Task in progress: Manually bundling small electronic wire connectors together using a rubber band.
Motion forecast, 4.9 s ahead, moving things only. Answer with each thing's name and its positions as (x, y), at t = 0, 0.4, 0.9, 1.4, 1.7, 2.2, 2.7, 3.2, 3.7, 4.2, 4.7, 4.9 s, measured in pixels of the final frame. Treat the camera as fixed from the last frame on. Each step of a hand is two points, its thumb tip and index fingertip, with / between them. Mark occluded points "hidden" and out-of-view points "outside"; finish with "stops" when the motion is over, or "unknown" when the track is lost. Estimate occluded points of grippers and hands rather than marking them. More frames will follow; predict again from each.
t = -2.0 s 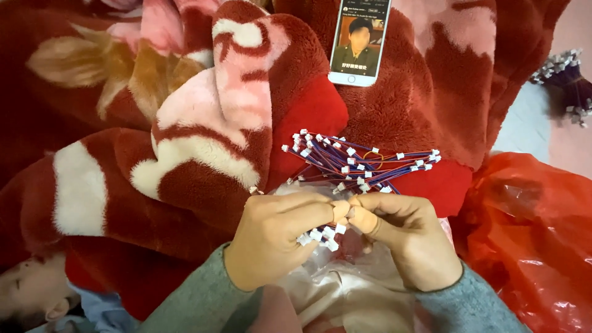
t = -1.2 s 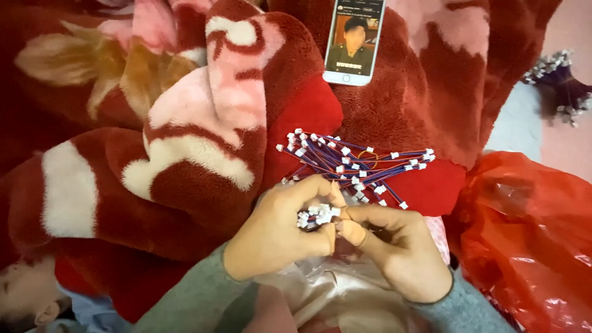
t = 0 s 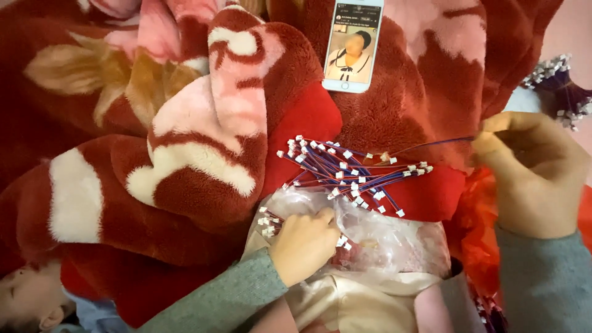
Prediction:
bundle of wires with white connectors: (314, 235) (312, 232) (301, 209) (296, 212) (299, 219) (304, 235) (303, 227) (308, 237) (300, 212) (285, 202) (304, 224) (308, 227)
red and blue connector wire: (433, 143) (443, 154) (364, 225) (312, 232) (323, 228) (338, 215) (335, 211) (337, 217) (338, 215) hidden hidden hidden
red and blue connector wire: hidden hidden hidden hidden hidden hidden hidden hidden hidden hidden (392, 192) (397, 180)
left hand: (324, 238)/(323, 240) (321, 233)/(322, 234) (319, 218)/(310, 225) (316, 204)/(321, 202) (324, 209)/(333, 205) (323, 219)/(339, 202) (316, 223)/(331, 204) (297, 229)/(335, 208) (327, 221)/(345, 205) (316, 213)/(321, 208) (305, 223)/(313, 222) (313, 225)/(315, 227)
right hand: (479, 135)/(488, 128) (505, 145)/(509, 135) (404, 201)/(396, 192) (328, 219)/(314, 216) (338, 217)/(327, 216) (345, 212)/(333, 204) (347, 213)/(337, 193) (344, 219)/(332, 214) (348, 219)/(333, 214) (421, 191)/(418, 183) (416, 213)/(414, 208) (430, 198)/(429, 196)

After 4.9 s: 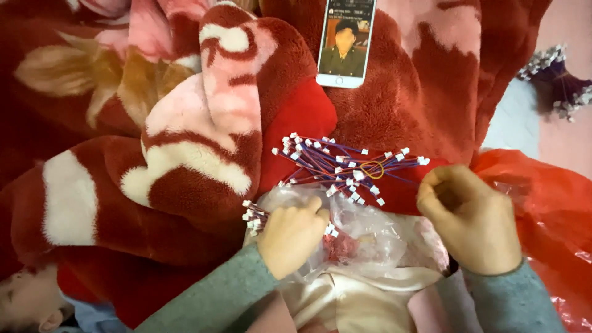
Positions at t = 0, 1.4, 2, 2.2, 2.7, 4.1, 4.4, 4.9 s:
bundle of wires with white connectors: (305, 226) (303, 245) (311, 245) (306, 238) (312, 242) (300, 219) (311, 222) (310, 235)
red and blue connector wire: (393, 177) (336, 235) (348, 219) (344, 222) (344, 221) hidden hidden hidden
left hand: (311, 224)/(313, 226) (328, 235)/(336, 220) (333, 229)/(345, 212) (336, 222)/(337, 213) (303, 236)/(334, 211) (308, 218)/(312, 218) (316, 220)/(319, 222) (317, 234)/(320, 232)
right hand: (427, 195)/(425, 192) (347, 232)/(331, 229) (348, 221)/(338, 223) (349, 218)/(339, 232) (350, 221)/(340, 228) (420, 149)/(419, 140) (422, 144)/(418, 147) (419, 150)/(418, 147)

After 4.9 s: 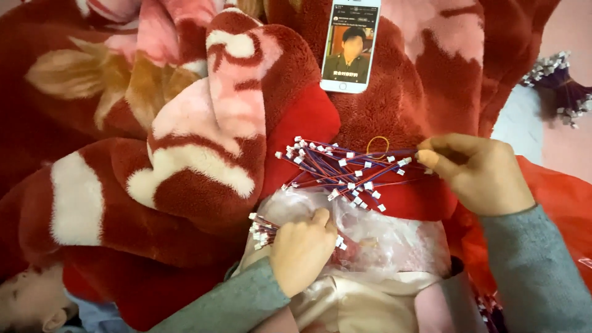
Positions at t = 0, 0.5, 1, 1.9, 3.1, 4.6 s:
bundle of wires with white connectors: (313, 239) (321, 227) (304, 211) (300, 222) (298, 220) (310, 237)
red and blue connector wire: (387, 154) (410, 156) (341, 218) (345, 223) (374, 191) (341, 213)
left hand: (319, 237)/(323, 235) (323, 235)/(327, 224) (333, 207)/(341, 206) (331, 216)/(335, 207) (324, 212)/(324, 203) (335, 222)/(337, 206)
right hand: (422, 155)/(421, 152) (457, 163)/(460, 150) (344, 223)/(329, 221) (364, 207)/(349, 214) (421, 173)/(423, 184) (363, 217)/(348, 211)

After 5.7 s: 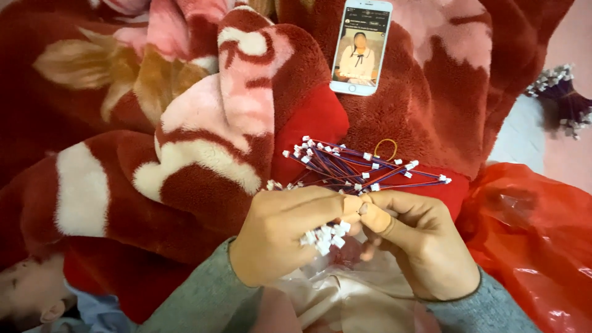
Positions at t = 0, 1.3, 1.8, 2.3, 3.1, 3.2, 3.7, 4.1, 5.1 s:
bundle of wires with white connectors: (325, 237) (307, 223) (313, 221) (321, 221) (306, 196) (304, 191) (331, 248) (309, 225) (328, 241)
red and blue connector wire: hidden hidden (401, 171) (398, 170) (460, 135) (443, 122) (359, 212) (362, 223) (361, 212)
left hand: (306, 229)/(357, 209) (316, 221)/(318, 222) (322, 226)/(316, 217) (330, 229)/(327, 215) (329, 198)/(332, 202) (330, 195)/(332, 201) (342, 233)/(350, 205) (356, 224)/(359, 215) (334, 227)/(356, 208)
right hand: (365, 213)/(347, 210) (451, 179)/(448, 169) (438, 186)/(436, 170) (427, 185)/(430, 182) (525, 156)/(502, 136) (486, 168)/(478, 157) (361, 223)/(346, 226) (366, 222)/(351, 224) (367, 212)/(352, 211)

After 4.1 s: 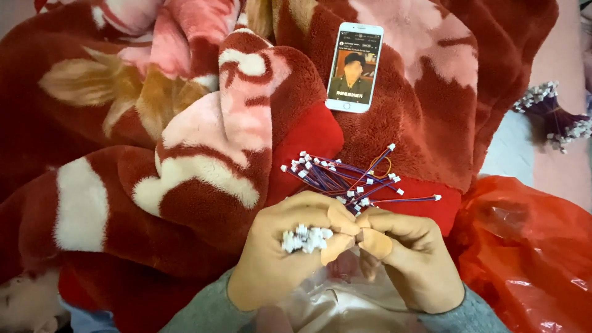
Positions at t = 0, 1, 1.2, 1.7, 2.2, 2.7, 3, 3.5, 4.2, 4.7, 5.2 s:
bundle of wires with white connectors: (306, 239) (325, 254) (327, 250) (326, 251) (315, 220) (282, 209) (293, 233) (290, 228) (293, 236) (313, 261) (312, 257)
red and blue connector wire: (357, 237) (357, 226) (355, 223) (356, 224) (348, 227) hidden hidden hidden hidden hidden hidden
red and blue connector wire: (370, 169) (370, 169) (370, 169) (370, 169) (370, 169) (370, 169) (372, 170) (376, 168) (364, 203) (354, 255) (358, 231)
left hand: (351, 238)/(353, 229) (330, 241)/(352, 223) (324, 240)/(347, 221) (318, 238)/(350, 218) (339, 231)/(349, 217) (313, 218)/(311, 213) (307, 231)/(314, 233) (303, 234)/(306, 235) (312, 254)/(315, 246) (349, 244)/(354, 230) (347, 234)/(351, 223)
right hand: (361, 236)/(347, 237) (362, 226)/(348, 225) (359, 223)/(351, 234) (359, 222)/(350, 233) (353, 227)/(345, 239) (393, 157)/(393, 146) (391, 154)/(381, 145) (400, 153)/(399, 149) (391, 217)/(385, 204) (362, 240)/(341, 239) (356, 234)/(350, 250)

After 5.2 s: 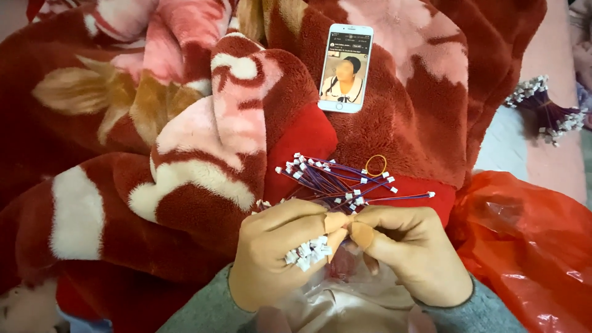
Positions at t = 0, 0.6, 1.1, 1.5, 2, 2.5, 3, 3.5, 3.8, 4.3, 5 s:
bundle of wires with white connectors: (308, 253) (311, 244) (316, 251) (316, 250) (318, 243) (320, 241) (317, 234) (319, 250) (316, 251) (316, 225) (282, 231)
left hand: (342, 230)/(345, 218) (327, 233)/(335, 218) (331, 232)/(346, 222) (328, 231)/(343, 227) (328, 230)/(351, 217) (333, 224)/(353, 219) (340, 227)/(355, 214) (338, 230)/(348, 221) (344, 237)/(349, 226) (344, 244)/(348, 211) (304, 230)/(308, 227)
right hand: (351, 229)/(347, 245) (353, 225)/(339, 227) (348, 221)/(339, 234) (356, 220)/(352, 237) (354, 217)/(353, 233) (352, 217)/(351, 235) (357, 218)/(355, 235) (359, 223)/(350, 235) (357, 225)/(357, 243) (347, 238)/(343, 248) (429, 203)/(429, 195)

